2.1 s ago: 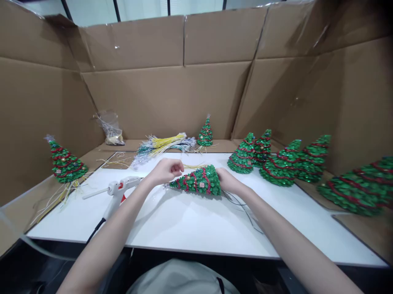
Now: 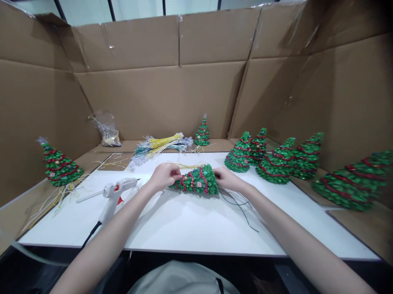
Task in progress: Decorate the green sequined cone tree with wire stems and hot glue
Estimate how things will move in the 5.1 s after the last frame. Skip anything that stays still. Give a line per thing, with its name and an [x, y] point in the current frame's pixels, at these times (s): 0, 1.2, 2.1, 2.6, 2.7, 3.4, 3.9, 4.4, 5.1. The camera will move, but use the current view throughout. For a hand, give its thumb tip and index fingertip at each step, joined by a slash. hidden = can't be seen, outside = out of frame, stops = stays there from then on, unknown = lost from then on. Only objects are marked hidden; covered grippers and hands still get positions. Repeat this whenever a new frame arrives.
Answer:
right hand: [211, 180]/[208, 183] [217, 180]/[220, 181] [227, 164]/[230, 182] [214, 177]/[226, 181] [213, 176]/[223, 181] [205, 178]/[202, 180] [203, 181]/[202, 181] stops

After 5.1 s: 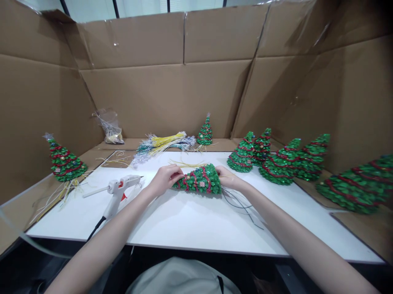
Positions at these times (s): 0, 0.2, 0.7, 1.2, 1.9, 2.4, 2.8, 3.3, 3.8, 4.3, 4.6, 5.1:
green sequined cone tree with wires: [201, 180] [201, 180] [201, 181] [201, 182] [201, 190] [200, 187] [197, 181] stops
left hand: [184, 175]/[183, 179] [183, 176]/[183, 179] [181, 175]/[183, 178] [181, 179]/[182, 182] [179, 188]/[180, 192] [177, 186]/[179, 188] [176, 181]/[177, 183] [177, 182]/[175, 186] [177, 182]/[174, 186] [177, 180]/[176, 181] [178, 182]/[175, 183] [181, 183]/[175, 186]
right hand: [206, 181]/[206, 182] [206, 180]/[207, 182] [205, 181]/[205, 181] [206, 183]/[206, 183] [213, 194]/[219, 197] [213, 189]/[216, 190] [209, 183]/[212, 186] [208, 187]/[210, 190] [206, 188]/[208, 191] stops

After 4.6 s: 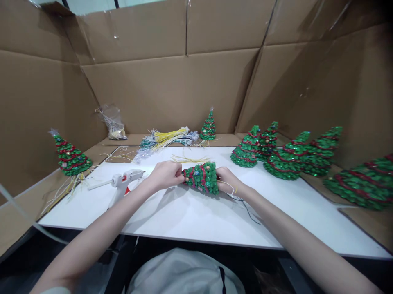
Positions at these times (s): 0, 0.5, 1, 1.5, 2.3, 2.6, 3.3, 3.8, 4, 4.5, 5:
white hot glue gun: [124, 180] [124, 180] [124, 180] [124, 180] [124, 181] [129, 181] [149, 188] [159, 193] [160, 194] stops
left hand: [180, 176]/[177, 178] [183, 178]/[177, 181] [182, 179]/[177, 182] [168, 197]/[162, 206] [123, 199]/[119, 193] [131, 191]/[128, 192] [154, 197]/[157, 194] [159, 200]/[154, 203] [158, 200]/[154, 203] [160, 201]/[157, 204] [161, 201]/[159, 203]

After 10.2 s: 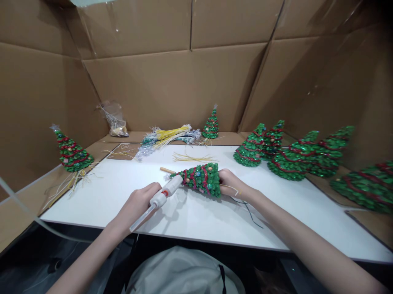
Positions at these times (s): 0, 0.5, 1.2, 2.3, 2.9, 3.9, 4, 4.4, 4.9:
white hot glue gun: [165, 194] [166, 194] [166, 194] [164, 196] [165, 197] [131, 177] stops
left hand: [158, 200]/[158, 202] [159, 200]/[158, 202] [159, 200]/[159, 201] [157, 202]/[158, 203] [158, 201]/[159, 203] [137, 184]/[133, 189] [137, 186]/[129, 193] [124, 202]/[117, 215] [177, 190]/[183, 175]

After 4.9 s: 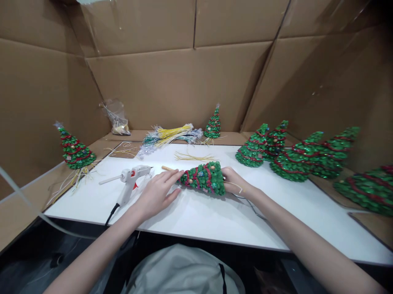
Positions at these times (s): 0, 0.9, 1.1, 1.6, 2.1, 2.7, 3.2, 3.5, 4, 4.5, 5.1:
left hand: [179, 189]/[185, 173] [178, 200]/[190, 183] [180, 200]/[190, 182] [180, 200]/[190, 183] [178, 198]/[190, 183] [177, 197]/[189, 182] [176, 197]/[190, 182] [176, 197]/[190, 183] [176, 197]/[189, 183] [177, 198]/[189, 183] [181, 196]/[188, 182]
right hand: [212, 183]/[218, 187] [213, 181]/[212, 182] stops

